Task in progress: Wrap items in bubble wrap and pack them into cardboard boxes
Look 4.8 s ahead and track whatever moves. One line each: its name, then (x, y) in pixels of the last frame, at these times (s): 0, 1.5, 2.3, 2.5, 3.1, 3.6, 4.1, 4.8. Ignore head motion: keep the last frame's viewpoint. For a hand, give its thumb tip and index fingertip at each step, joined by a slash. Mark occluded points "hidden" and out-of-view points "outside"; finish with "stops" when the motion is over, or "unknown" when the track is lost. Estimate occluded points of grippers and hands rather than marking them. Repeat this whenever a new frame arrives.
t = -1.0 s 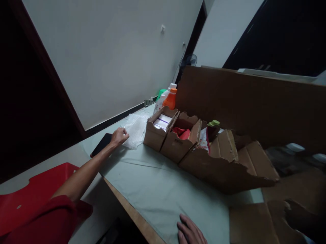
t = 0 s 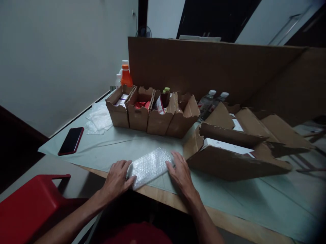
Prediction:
wide bubble wrap sheet: (150, 167) (154, 178) (151, 164) (149, 163) (149, 165) (154, 175) (152, 171) (151, 170)
left hand: (132, 174)/(133, 164) (135, 184)/(140, 166) (137, 154)/(140, 145) (143, 164)/(146, 155) (135, 181)/(140, 165) (133, 170)/(135, 167) (132, 163)/(134, 152) (131, 165)/(130, 159)
right hand: (168, 162)/(168, 154) (177, 182)/(170, 180) (168, 166)/(164, 158) (152, 163)/(149, 154) (167, 186)/(160, 182) (173, 194)/(174, 174) (172, 171)/(175, 163) (170, 174)/(169, 160)

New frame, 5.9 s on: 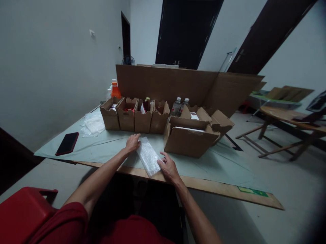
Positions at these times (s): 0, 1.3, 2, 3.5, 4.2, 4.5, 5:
wide bubble wrap sheet: (148, 156) (146, 157) (147, 156) (146, 160) (185, 148) (198, 118) (174, 127)
left hand: (141, 140)/(141, 136) (138, 166)/(140, 157) (142, 168)/(144, 163) (144, 162)/(143, 147) (171, 138)/(172, 125) (175, 133)/(178, 133) (174, 134)/(177, 134)
right hand: (158, 160)/(158, 152) (154, 169)/(152, 157) (153, 161)/(151, 156) (152, 162)/(149, 157) (190, 144)/(190, 143) (200, 115)/(202, 116) (176, 123)/(177, 122)

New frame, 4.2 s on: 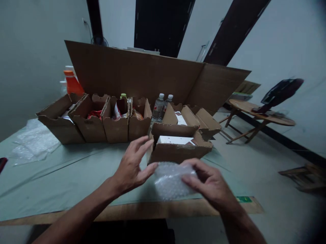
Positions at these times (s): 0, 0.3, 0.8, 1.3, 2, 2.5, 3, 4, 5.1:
wide bubble wrap sheet: (173, 180) (188, 130) (156, 137) (156, 138) (155, 141) stops
cardboard box with white carton: (177, 144) (177, 144) (177, 144) (177, 144) (177, 144) (177, 144) (168, 161) (160, 156) (163, 139)
left hand: (153, 162)/(153, 142) (158, 148)/(161, 148) (156, 150)/(160, 149) (156, 150)/(158, 150) (155, 152)/(158, 149) (156, 157)/(144, 138) (143, 176)/(136, 159) (149, 206)/(138, 175) (174, 186)/(166, 160)
right hand: (180, 175)/(179, 170) (192, 127)/(192, 125) (159, 132)/(159, 129) (154, 135)/(155, 133) (154, 143)/(152, 141) (206, 156)/(207, 150) (180, 175)/(181, 170) (175, 156)/(178, 145) (180, 147)/(168, 146)

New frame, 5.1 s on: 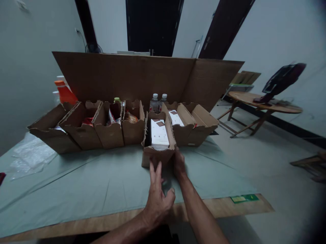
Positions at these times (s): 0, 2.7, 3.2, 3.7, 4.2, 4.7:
narrow bubble wrap strip: hidden (40, 147) outside (95, 188) (96, 192) (126, 174)
cardboard box with white carton: (159, 140) (161, 122) stops
left hand: (171, 190)/(161, 162) (25, 147)/(23, 148) (5, 155)/(6, 159) (80, 212)/(83, 204) (71, 200)/(65, 206) (99, 176)/(98, 161)

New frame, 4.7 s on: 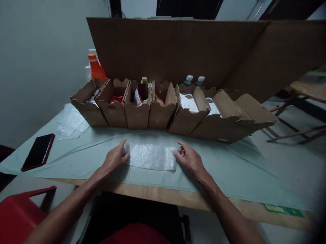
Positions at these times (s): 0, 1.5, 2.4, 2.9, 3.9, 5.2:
narrow bubble wrap strip: (151, 157) (137, 155) (136, 156) (134, 154) (146, 173) (141, 159)
left hand: (126, 152)/(125, 139) (112, 152)/(109, 141) (110, 151)/(107, 145) (108, 153)/(109, 144) (136, 143)/(141, 134) (136, 180)/(141, 165)
right hand: (177, 151)/(177, 143) (168, 155)/(163, 151) (171, 113)/(172, 110) (145, 168)/(139, 163) (157, 191)/(153, 182) (150, 174)/(145, 175)

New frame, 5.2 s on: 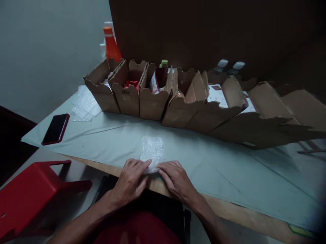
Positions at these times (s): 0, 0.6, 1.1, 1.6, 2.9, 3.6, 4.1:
narrow bubble wrap strip: (152, 153) (151, 158) (147, 153) (159, 164) hidden (191, 97) (191, 97)
cardboard box with orange snack packet: (186, 100) (186, 100) (186, 100) (186, 100) (186, 100) (185, 116) (218, 163)
left hand: (144, 173)/(151, 159) (143, 170)/(148, 160) (140, 156)/(139, 147) (154, 169)/(159, 165) (160, 136)/(163, 138) (151, 133)/(152, 131) (166, 158)/(162, 135)
right hand: (159, 168)/(154, 168) (158, 167)/(153, 165) (156, 158)/(153, 155) (162, 173)/(160, 155) (179, 85)/(182, 80) (194, 124)/(188, 127) (308, 213)/(317, 188)

